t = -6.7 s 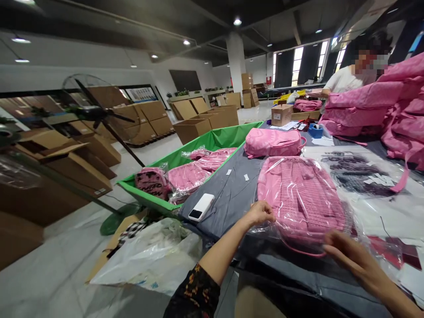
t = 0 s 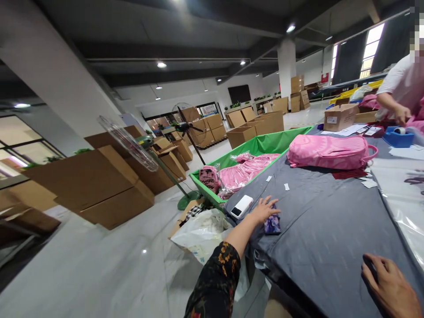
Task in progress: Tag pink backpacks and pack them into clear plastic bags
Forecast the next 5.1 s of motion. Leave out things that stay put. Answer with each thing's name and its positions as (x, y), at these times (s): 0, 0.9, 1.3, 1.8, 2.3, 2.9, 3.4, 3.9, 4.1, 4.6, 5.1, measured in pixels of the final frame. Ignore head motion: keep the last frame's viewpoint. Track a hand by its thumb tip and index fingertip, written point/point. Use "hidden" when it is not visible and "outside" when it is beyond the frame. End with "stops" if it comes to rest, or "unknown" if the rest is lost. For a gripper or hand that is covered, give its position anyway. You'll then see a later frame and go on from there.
left hand: (268, 218)/(280, 211) (260, 237)/(262, 225) (276, 216)/(273, 204) (270, 230)/(264, 214) (275, 230)/(269, 215) (268, 228)/(261, 213) (275, 220)/(266, 207) (266, 219)/(257, 208) (255, 233)/(256, 224) (264, 218)/(265, 211) (257, 225)/(254, 215)

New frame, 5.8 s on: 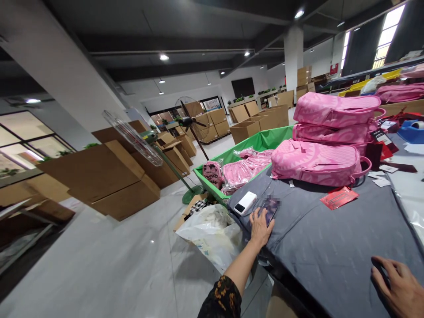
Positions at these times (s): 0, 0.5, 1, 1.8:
pink backpack: (315, 163) (315, 163) (315, 163) (303, 160)
left hand: (271, 220)/(267, 209) (271, 229)/(267, 217) (274, 234)/(275, 222) (298, 247)/(295, 232)
right hand: (372, 268)/(371, 259) (371, 267)/(370, 258) (372, 264)/(371, 259) (309, 172)/(315, 173)

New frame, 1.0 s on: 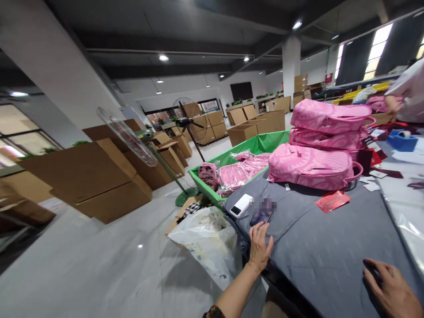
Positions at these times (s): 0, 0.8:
pink backpack: (311, 168) (298, 165)
left hand: (269, 237)/(270, 225) (292, 250)/(289, 235)
right hand: (362, 266)/(361, 262) (304, 176)/(309, 177)

